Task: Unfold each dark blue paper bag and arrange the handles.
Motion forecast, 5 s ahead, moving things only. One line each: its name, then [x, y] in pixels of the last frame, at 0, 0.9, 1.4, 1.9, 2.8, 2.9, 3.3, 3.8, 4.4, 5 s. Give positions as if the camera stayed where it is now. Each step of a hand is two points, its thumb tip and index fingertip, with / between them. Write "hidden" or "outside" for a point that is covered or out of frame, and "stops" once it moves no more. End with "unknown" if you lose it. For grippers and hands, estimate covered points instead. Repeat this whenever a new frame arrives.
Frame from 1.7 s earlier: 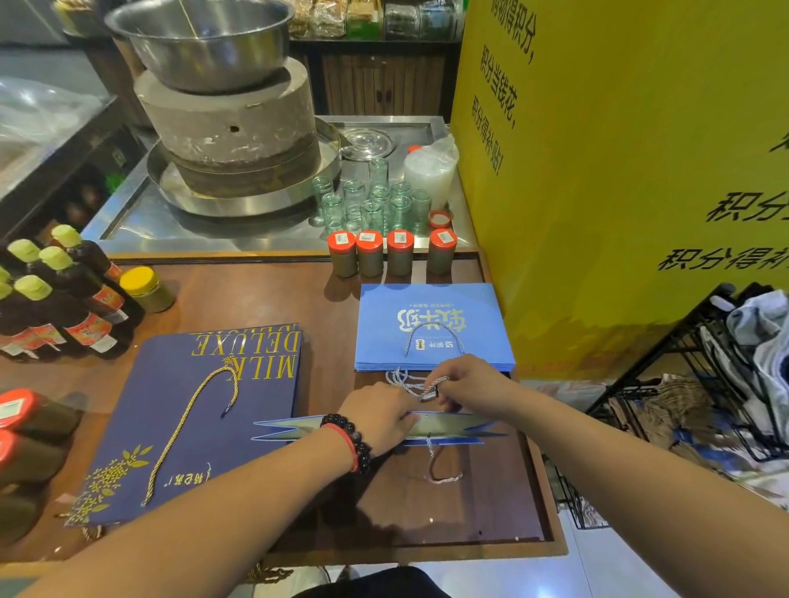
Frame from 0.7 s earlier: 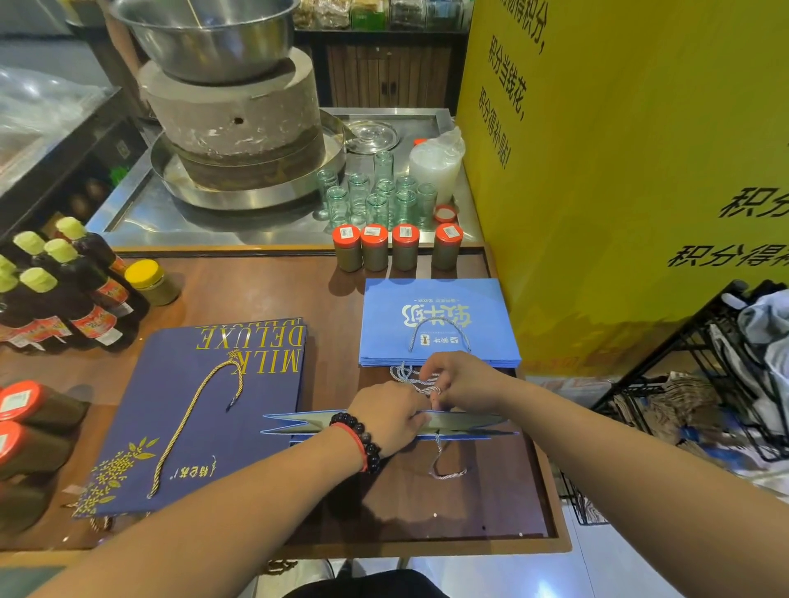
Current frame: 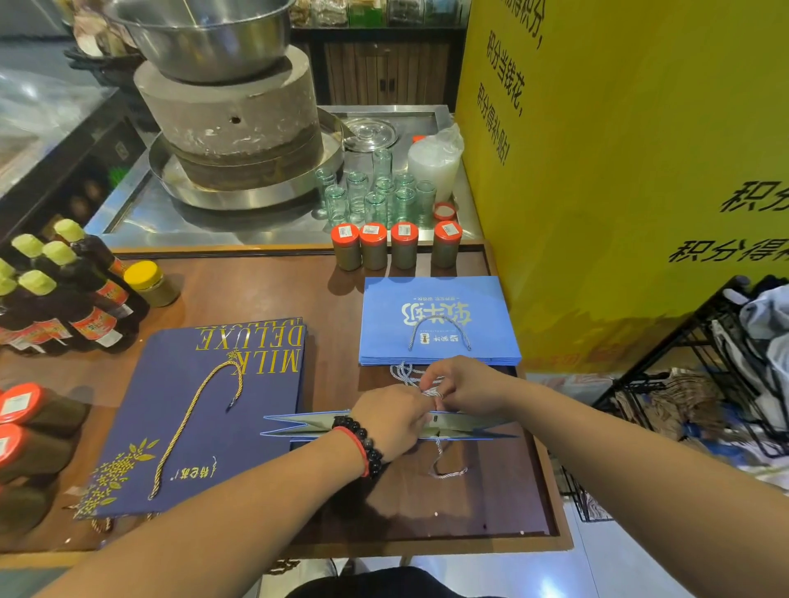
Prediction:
light blue paper bag: [401, 428] [400, 422] [392, 422] [418, 405] [410, 392] [408, 392] [416, 389] [411, 379] stops
left hand: [425, 409]/[428, 406] [423, 399]/[425, 400] [423, 396]/[420, 402] [407, 382]/[425, 371] [336, 384]/[339, 380] [334, 386]/[336, 382] [336, 383]/[340, 376] [344, 374]/[341, 371] [347, 377]/[344, 375] [347, 376]/[345, 376]
right hand: [451, 400]/[425, 392] [454, 408]/[434, 371] [433, 404]/[446, 412] [463, 395]/[465, 408] [446, 417]/[448, 400] [425, 417]/[432, 397] [473, 480]/[469, 488] [476, 519]/[475, 533] [400, 442]/[394, 430] [424, 440]/[399, 441]

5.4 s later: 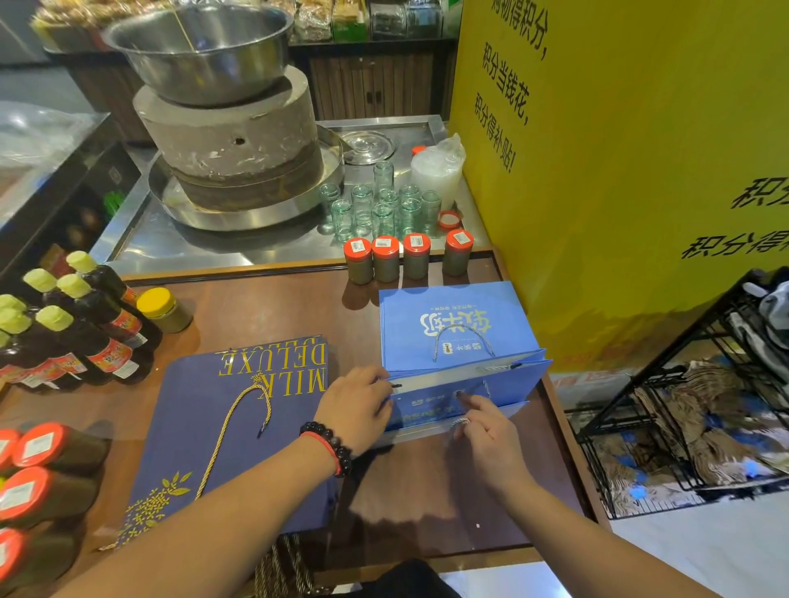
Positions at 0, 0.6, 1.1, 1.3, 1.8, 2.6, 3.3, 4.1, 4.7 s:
left hand: [389, 395]/[386, 396] [387, 398]/[383, 401] [390, 390]/[387, 391] [390, 390]/[386, 392] [390, 390]/[388, 389] [392, 386]/[392, 384] [396, 385]/[392, 382] [398, 384]/[389, 387] [393, 400]/[389, 401]
right hand: [466, 424]/[452, 443] [450, 404]/[438, 443] [429, 414]/[447, 420] [415, 416]/[421, 402] [412, 407]/[407, 415] [410, 406]/[404, 405] [409, 406]/[404, 405] [408, 410]/[402, 409] [401, 402]/[403, 408]

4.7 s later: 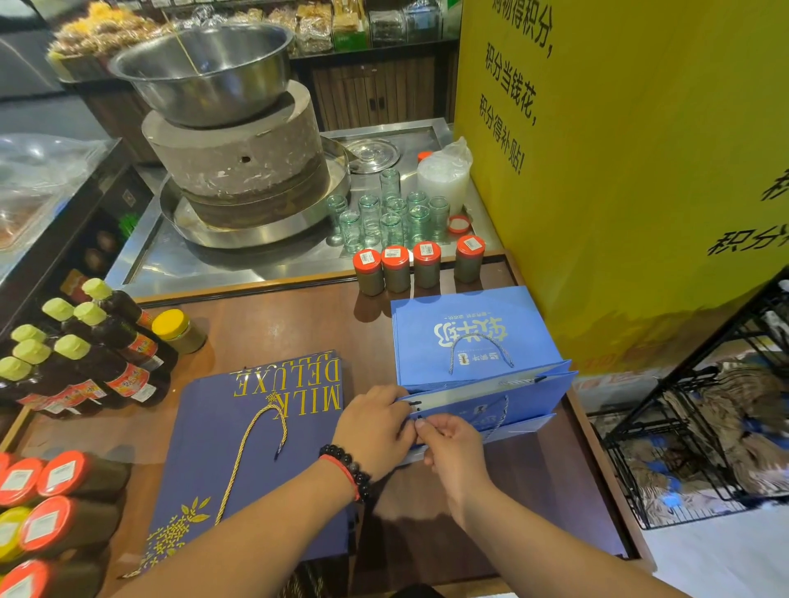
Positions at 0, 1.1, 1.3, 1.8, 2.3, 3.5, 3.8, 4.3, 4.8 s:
light blue paper bag: [475, 404] [488, 412] [490, 411] [467, 428] [479, 427] [476, 445] [479, 438] [471, 434] [469, 455]
left hand: [410, 421]/[407, 421] [417, 447]/[412, 439] [414, 453]/[409, 445] [408, 444]/[402, 442] [407, 431]/[405, 432] [403, 446]/[399, 444] [403, 444]/[402, 440] [418, 474]/[423, 471] [424, 577]/[427, 540]
right hand: [418, 422]/[421, 428] [435, 417]/[448, 425] [424, 430]/[437, 427] [451, 384]/[447, 393] [403, 457]/[398, 458] [500, 397]/[496, 375] [526, 368]/[526, 355] [539, 463]/[523, 461] [532, 542]/[523, 525]

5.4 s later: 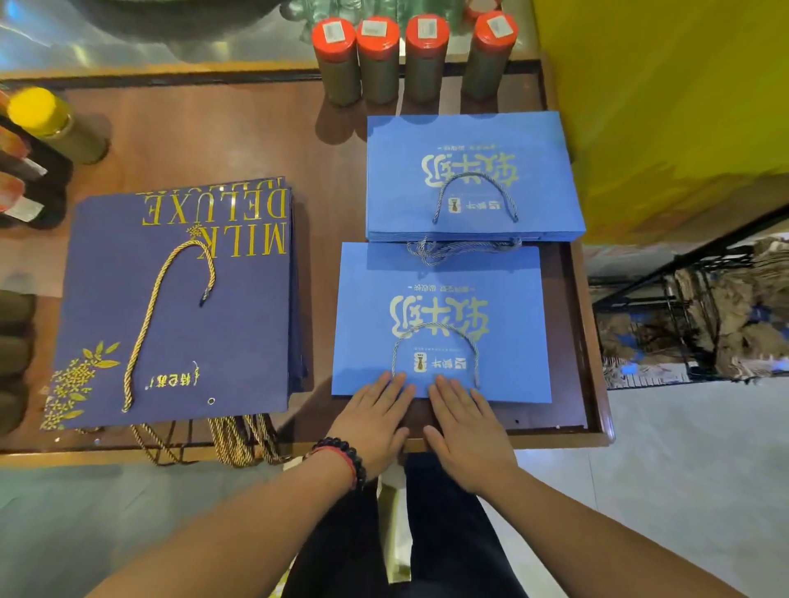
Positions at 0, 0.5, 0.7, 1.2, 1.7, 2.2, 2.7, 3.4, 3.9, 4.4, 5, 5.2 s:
light blue paper bag: [440, 321] [440, 320] [440, 319] [451, 351] [477, 246] [474, 178] stops
dark blue paper bag: [175, 302] [175, 302] [175, 302] [175, 302] [175, 302] [175, 302] [175, 302] [201, 304] [191, 305] [222, 321] [368, 368] [453, 365]
left hand: [407, 423]/[411, 380] [367, 415]/[370, 376] [368, 395]/[364, 364] [335, 382]/[346, 361] [370, 292]/[371, 267] [399, 227]/[387, 215] [392, 228]/[379, 218] [139, 324]/[113, 292] [103, 338]/[84, 310] [15, 442]/[66, 292] [215, 370]/[184, 345] [315, 331]/[272, 333]
right hand: [430, 431]/[439, 401] [499, 420]/[509, 380] [514, 393]/[535, 365] [558, 388]/[550, 383] [593, 295]/[597, 287] [558, 221]/[564, 204] [551, 220]/[567, 199] [265, 315]/[282, 283] [251, 309]/[274, 292] [307, 308]/[314, 315] [470, 360]/[474, 369] [521, 356]/[512, 350]

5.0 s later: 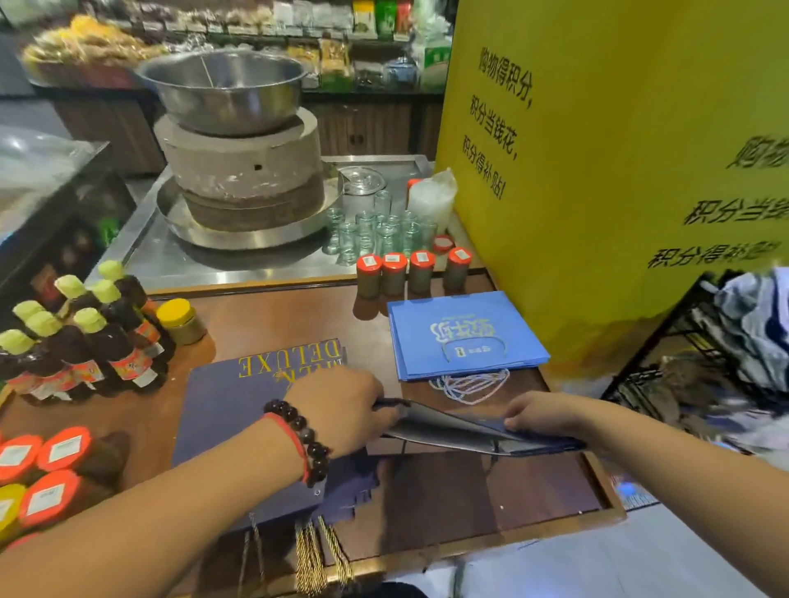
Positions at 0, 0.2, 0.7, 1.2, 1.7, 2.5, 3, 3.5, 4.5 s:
dark blue paper bag: [450, 432] [498, 423] [516, 414] [510, 401] [523, 396] stops
left hand: [409, 398]/[372, 403] [446, 380]/[418, 390] [495, 381]/[474, 397] [476, 363]/[460, 370] [547, 349]/[536, 351] stops
right hand: [507, 423]/[510, 433] [536, 415]/[529, 419] [509, 387]/[520, 396] [581, 329]/[592, 336] [551, 313]/[551, 314] [558, 346]/[551, 343] [552, 341]/[543, 329] [554, 346]/[541, 329] [555, 353]/[551, 339]

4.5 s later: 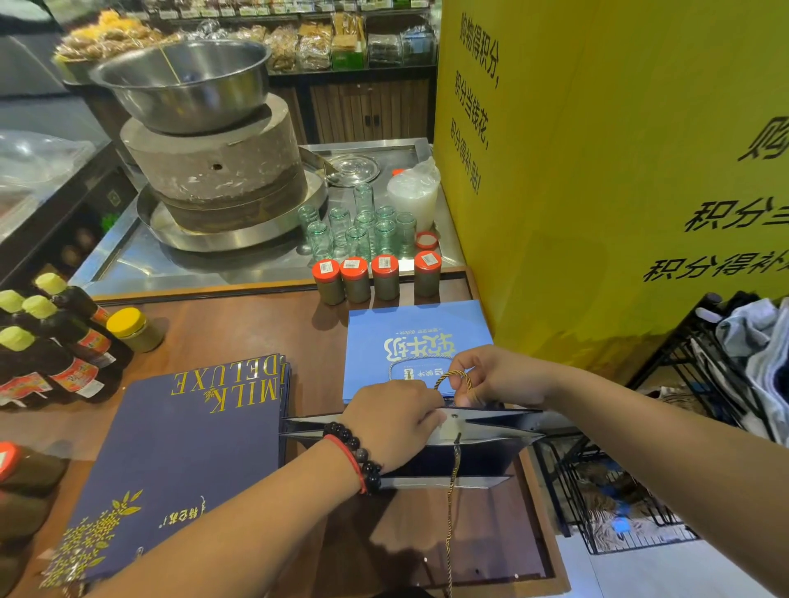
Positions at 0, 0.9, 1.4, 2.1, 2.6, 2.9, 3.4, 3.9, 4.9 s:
dark blue paper bag: [428, 449] [429, 454] [430, 455] [421, 467] [416, 457] [412, 451] [415, 448] [417, 425] [420, 415]
left hand: [442, 404]/[430, 411] [446, 411]/[436, 414] [443, 401]/[453, 395] [448, 405]/[453, 413] [434, 394]/[448, 398] [437, 392]/[436, 398] [448, 391]/[441, 398] [441, 367]/[445, 366] [370, 395]/[367, 401]
right hand: [459, 407]/[454, 390] [451, 409]/[439, 400] [463, 404]/[436, 335] [464, 418]/[443, 382] [451, 403]/[475, 407] [453, 394]/[458, 409] [461, 416]/[466, 434] [483, 387]/[487, 409] [451, 427]/[453, 442]

